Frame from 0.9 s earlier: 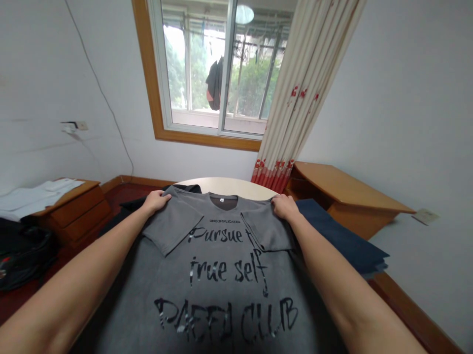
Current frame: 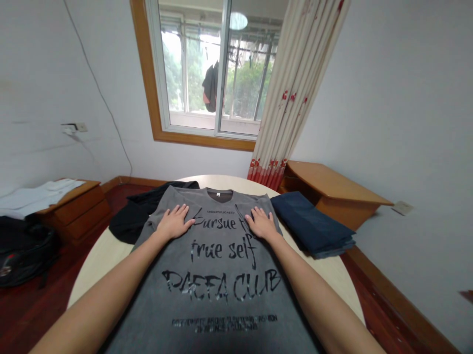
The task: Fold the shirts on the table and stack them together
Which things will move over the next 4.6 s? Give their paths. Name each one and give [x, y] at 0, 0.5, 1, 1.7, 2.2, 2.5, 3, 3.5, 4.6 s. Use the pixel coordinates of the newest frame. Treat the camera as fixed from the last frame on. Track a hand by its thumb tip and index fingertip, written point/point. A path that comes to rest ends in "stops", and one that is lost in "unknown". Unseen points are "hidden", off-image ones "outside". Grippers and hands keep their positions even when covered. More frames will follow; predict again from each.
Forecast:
gray printed T-shirt: [218, 267] [217, 268] [217, 271] [217, 268] [216, 268] [215, 266] [212, 285] [209, 304] [230, 318]
right hand: [246, 215]/[251, 210] [240, 211]/[244, 205] [257, 220]/[258, 215] [243, 204]/[246, 199] [238, 199]/[243, 194] [238, 198]/[243, 195] [214, 250]/[215, 233] [222, 263]/[223, 249] [223, 266]/[224, 251]

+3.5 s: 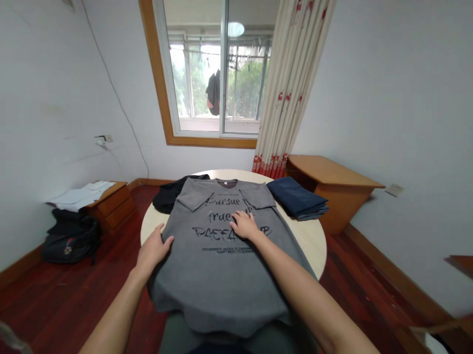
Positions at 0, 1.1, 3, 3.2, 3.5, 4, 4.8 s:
gray printed T-shirt: [224, 246] [237, 247] [236, 231] [237, 232] [238, 225] [237, 222] [237, 215]
left hand: [171, 235]/[162, 225] [226, 298]/[231, 264] unknown
right hand: [231, 223]/[231, 216] [232, 224]/[232, 218] [214, 185]/[216, 182] [216, 188]/[219, 184] [218, 191]/[223, 188] [218, 186]/[224, 183] [225, 177]/[225, 176]

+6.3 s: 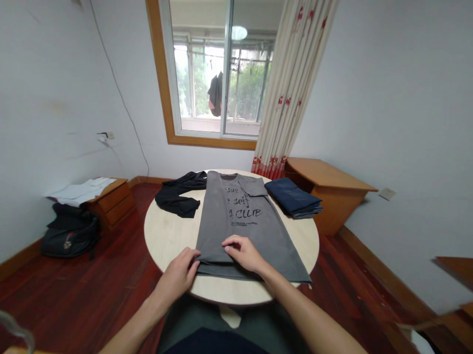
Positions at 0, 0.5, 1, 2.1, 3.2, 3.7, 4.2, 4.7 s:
left hand: [198, 262]/[202, 258] [190, 261]/[198, 257] [195, 263]/[193, 272] [222, 195]/[219, 188] [226, 190]/[223, 185] [240, 223]/[237, 213] [251, 236]/[254, 230] [255, 250]/[264, 238]
right hand: [224, 248]/[220, 246] [222, 248]/[219, 248] [222, 244]/[218, 241] [212, 226]/[208, 214] [212, 226]/[209, 213] [251, 209]/[249, 210] [279, 231]/[281, 225] [253, 210]/[252, 217]

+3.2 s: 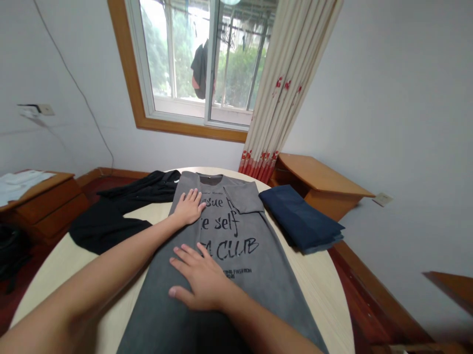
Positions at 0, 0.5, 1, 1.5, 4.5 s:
gray printed T-shirt: [220, 260] [216, 286] [219, 284] [206, 284] [206, 245]
left hand: [204, 203]/[200, 193] [222, 273]/[218, 248] [241, 316]/[245, 291] outside/[265, 321] [228, 318]/[225, 292]
right hand: [168, 296]/[167, 259] [241, 250]/[238, 247] [285, 286]/[285, 268] [244, 249]/[242, 256] [228, 177]/[229, 176]

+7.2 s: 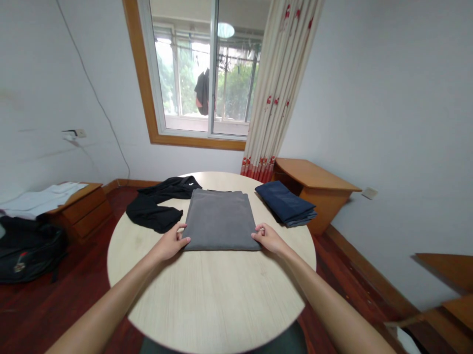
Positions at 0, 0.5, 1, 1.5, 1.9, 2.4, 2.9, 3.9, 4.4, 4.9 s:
gray printed T-shirt: [220, 220] [221, 246] [221, 249] [222, 247] [221, 245] stops
left hand: [193, 237]/[188, 227] [194, 222]/[187, 219] [199, 209]/[194, 212] [195, 208]/[194, 203] [199, 202]/[194, 203] [195, 202]/[188, 193] [198, 218]/[185, 221] [210, 216]/[204, 206] [203, 232]/[202, 218] [175, 265]/[189, 253]
right hand: [249, 234]/[255, 231] [252, 222]/[256, 221] [241, 207]/[242, 208] [247, 208]/[247, 201] [242, 205]/[245, 204] [246, 203]/[249, 196] [247, 214]/[250, 211] [230, 216]/[232, 206] [246, 229]/[245, 215] [266, 258]/[256, 245]

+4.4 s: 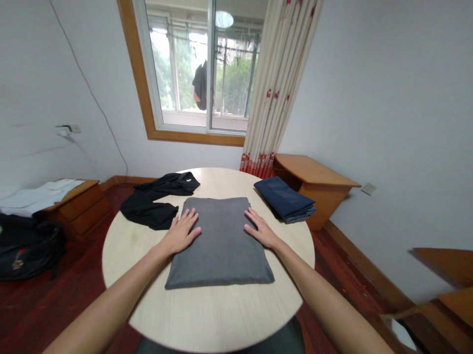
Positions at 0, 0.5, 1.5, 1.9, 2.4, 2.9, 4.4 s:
gray printed T-shirt: [218, 240] [219, 240] [218, 221] [218, 223] [217, 226] [216, 222] [228, 261]
left hand: [200, 228]/[199, 215] [171, 262]/[186, 250] [187, 201]/[187, 205] [184, 231]/[181, 222] [197, 206]/[183, 212] [185, 207]/[179, 212] [199, 221]/[189, 220]
right hand: [244, 226]/[244, 212] [265, 254]/[254, 242] [249, 204]/[248, 209] [251, 223]/[253, 216] [242, 204]/[248, 211] [246, 206]/[249, 208] [228, 226]/[235, 228]

